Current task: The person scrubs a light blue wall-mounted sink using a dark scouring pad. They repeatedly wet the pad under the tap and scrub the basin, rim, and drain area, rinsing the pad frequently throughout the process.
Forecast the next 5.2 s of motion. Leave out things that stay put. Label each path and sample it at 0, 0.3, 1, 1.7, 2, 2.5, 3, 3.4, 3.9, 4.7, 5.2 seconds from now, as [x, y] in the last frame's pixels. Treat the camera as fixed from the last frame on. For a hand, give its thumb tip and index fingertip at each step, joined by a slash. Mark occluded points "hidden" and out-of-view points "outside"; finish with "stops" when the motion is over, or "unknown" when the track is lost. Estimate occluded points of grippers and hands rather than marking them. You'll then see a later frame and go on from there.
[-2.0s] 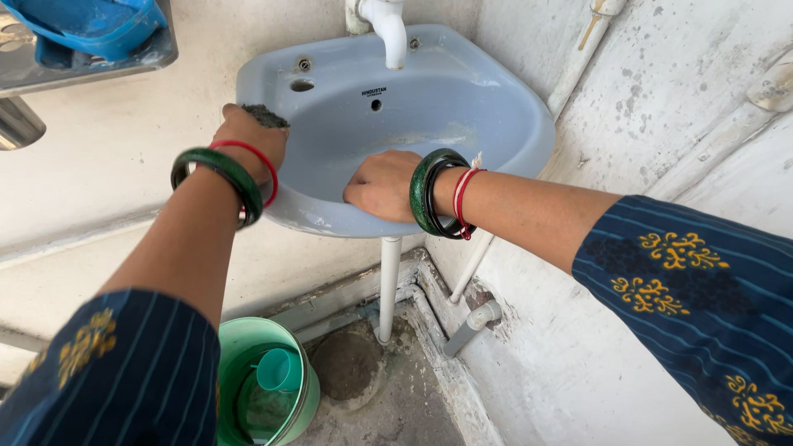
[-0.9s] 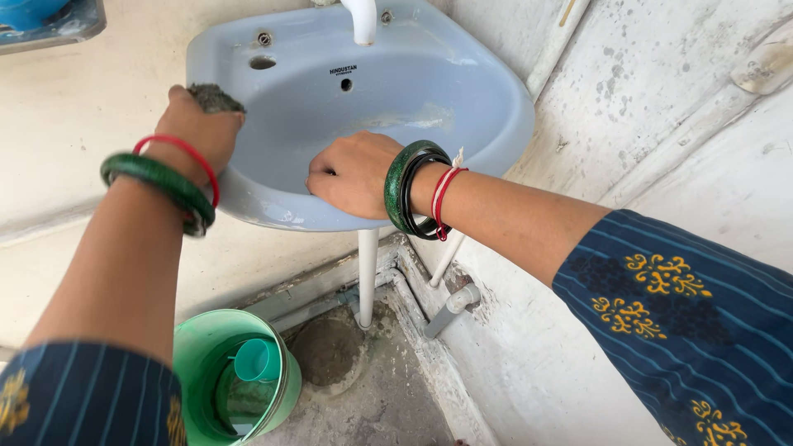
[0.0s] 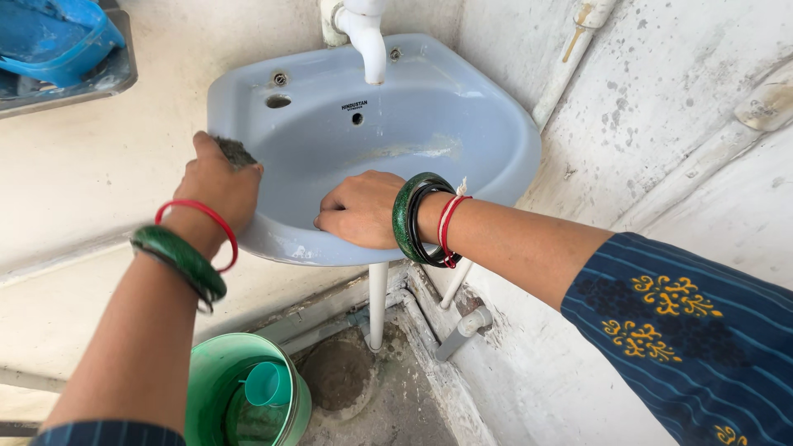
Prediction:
dark green scouring pad: [233, 152] [238, 91] [247, 101] [246, 99] [243, 126] [232, 162] [251, 199] [257, 180] [420, 215] [459, 197] [482, 187]
left hand: [257, 176]/[199, 145] [259, 104]/[209, 93] [262, 113]/[211, 90] [263, 109]/[217, 96] [256, 144]/[207, 124] [258, 182]/[217, 146] [288, 203]/[197, 186] [274, 199]/[263, 161] [434, 221]/[405, 217] [365, 209]/[348, 215] [488, 194]/[459, 201]
right hand: [322, 222]/[333, 232] [321, 228]/[333, 236] [325, 234]/[335, 237] [320, 229]/[330, 233] [324, 220]/[332, 221] [321, 219]/[331, 218] [337, 215]/[338, 223] [359, 198]/[373, 212] [436, 156]/[435, 181] [441, 134]/[427, 156] [455, 123]/[445, 147]

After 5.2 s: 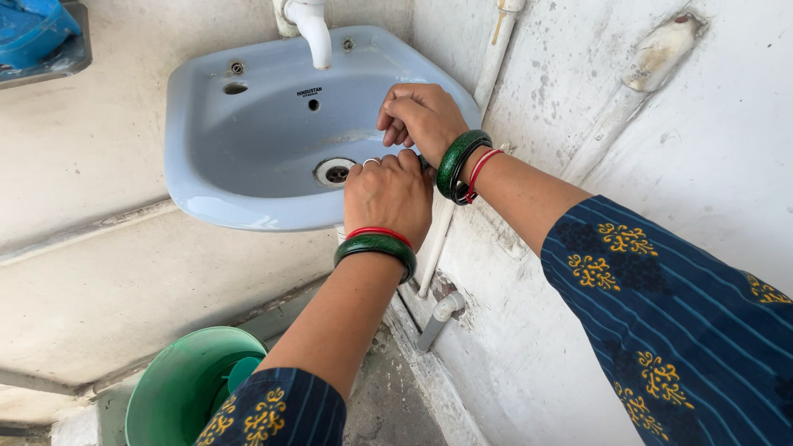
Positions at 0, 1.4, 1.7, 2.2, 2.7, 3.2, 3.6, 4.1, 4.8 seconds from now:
dark green scouring pad: [423, 162] [400, 161] hidden hidden hidden hidden hidden hidden hidden
left hand: [427, 169]/[404, 177] [403, 168]/[381, 185] [305, 180]/[290, 189] [399, 232]/[351, 185] [208, 150]/[229, 143] [293, 149]/[287, 155] [286, 168]/[292, 175] [287, 166]/[296, 168] [290, 169]/[297, 171]
right hand: [394, 104]/[388, 127] [392, 104]/[386, 127] [395, 109]/[386, 130] [290, 111]/[283, 120] [277, 193]/[291, 191] [427, 119]/[436, 117] [329, 199]/[330, 191] [361, 183]/[387, 179] [421, 141]/[428, 147]

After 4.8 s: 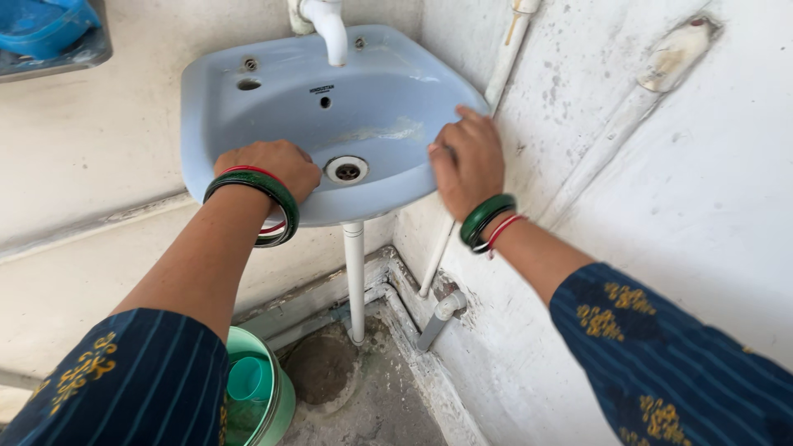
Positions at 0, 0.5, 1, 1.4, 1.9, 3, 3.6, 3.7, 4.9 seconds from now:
dark green scouring pad: hidden hidden [363, 202] [361, 193] [413, 167] hidden [338, 116] [339, 113] [249, 125]
left hand: [303, 170]/[309, 171] [334, 169]/[325, 173] [318, 185]/[318, 183] [235, 161]/[213, 108] [213, 166]/[198, 99] [223, 167]/[215, 105] [216, 165]/[214, 103] [218, 166]/[215, 102] [241, 170]/[230, 93]
right hand: [434, 143]/[440, 149] [448, 117]/[445, 136] [369, 190]/[369, 183] [368, 164]/[388, 189] [438, 160]/[439, 161] [396, 184]/[393, 182] [342, 112]/[357, 86] [344, 112]/[360, 84] [285, 167]/[242, 90]

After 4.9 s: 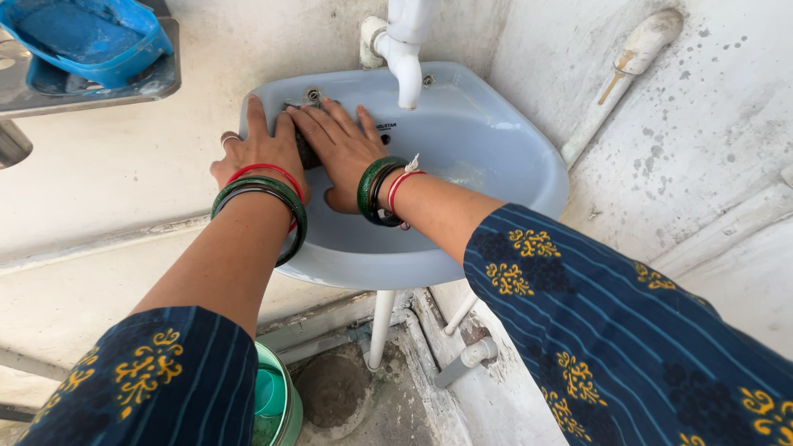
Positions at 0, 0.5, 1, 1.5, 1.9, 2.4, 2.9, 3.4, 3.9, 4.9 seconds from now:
dark green scouring pad: [305, 146] [331, 139] [483, 126] [512, 160] [531, 148] hidden hidden hidden hidden [470, 222]
left hand: [294, 193]/[293, 113] [289, 182]/[311, 114] [290, 180]/[306, 113] [327, 176]/[345, 148] [313, 206]/[309, 169] [309, 200]/[311, 162] [279, 177]/[266, 127] [272, 183]/[261, 119] [282, 194]/[277, 130] [302, 206]/[283, 121]
right hand: [334, 191]/[304, 111] [362, 186]/[336, 101] [500, 189]/[481, 104] [486, 193]/[506, 171] [486, 191]/[499, 179] [464, 225]/[467, 218] [316, 256]/[318, 231] [462, 196]/[480, 196] [445, 216]/[461, 217] [456, 207]/[457, 203]

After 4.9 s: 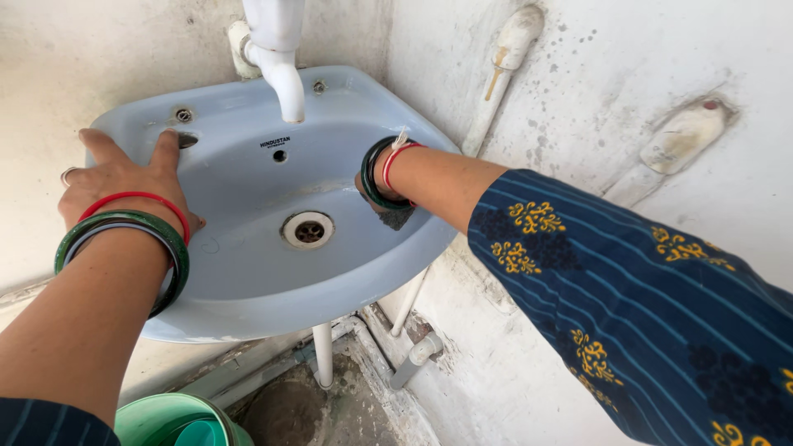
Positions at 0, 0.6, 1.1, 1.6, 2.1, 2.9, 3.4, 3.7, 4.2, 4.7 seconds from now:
dark green scouring pad: [395, 217] [275, 146] [306, 109] [241, 97] [181, 105] [332, 88] [174, 115] [128, 124] hidden hidden
left hand: [200, 231]/[159, 138] [197, 235]/[166, 133] [194, 216]/[148, 132] [192, 221]/[130, 134] [194, 224]/[101, 114] [201, 221]/[140, 110] [192, 197]/[113, 112] [116, 151]/[108, 120] [176, 202]/[90, 113] [184, 209]/[101, 117]
right hand: [378, 205]/[380, 199] [305, 181]/[289, 142] [296, 142]/[323, 98] [264, 183]/[250, 90] [209, 193]/[132, 109] [313, 172]/[284, 90] [188, 209]/[163, 132] [97, 231]/[129, 158] [205, 319]/[265, 284] [341, 295]/[336, 270]

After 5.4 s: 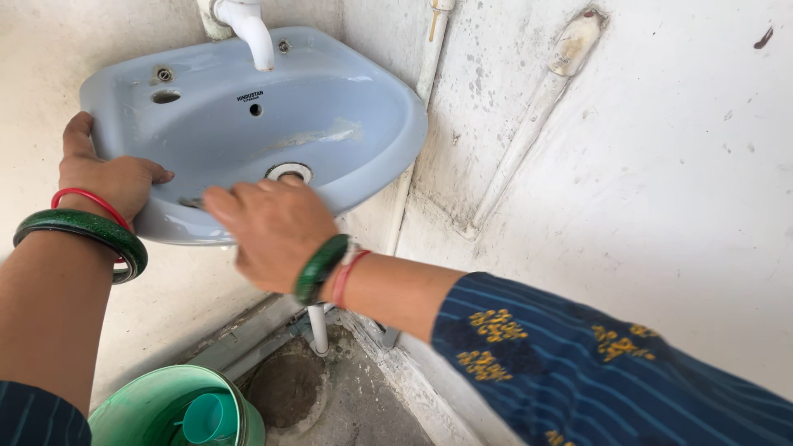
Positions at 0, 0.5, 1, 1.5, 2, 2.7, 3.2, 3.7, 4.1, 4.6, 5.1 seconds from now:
dark green scouring pad: [193, 202] [260, 194] [357, 158] [189, 207] [215, 218] [240, 229] [234, 138] [217, 123] [211, 232] [185, 204] [298, 202]
left hand: [162, 177]/[82, 114] [135, 186]/[121, 120] [148, 191]/[135, 136] [158, 199]/[133, 119] [137, 180]/[134, 117] [141, 181]/[135, 118] [151, 178]/[140, 120] [152, 178]/[137, 119] [153, 147]/[138, 118] [144, 130]/[140, 114] [192, 153]/[207, 113]
right hand: [260, 235]/[240, 210] [304, 241]/[286, 180] [347, 166]/[372, 160] [205, 229]/[239, 229] [216, 223]/[228, 248] [259, 231]/[267, 223] [239, 154]/[260, 117] [231, 140]/[234, 111] [241, 231]/[220, 230] [179, 179]/[170, 163] [305, 200]/[322, 204]

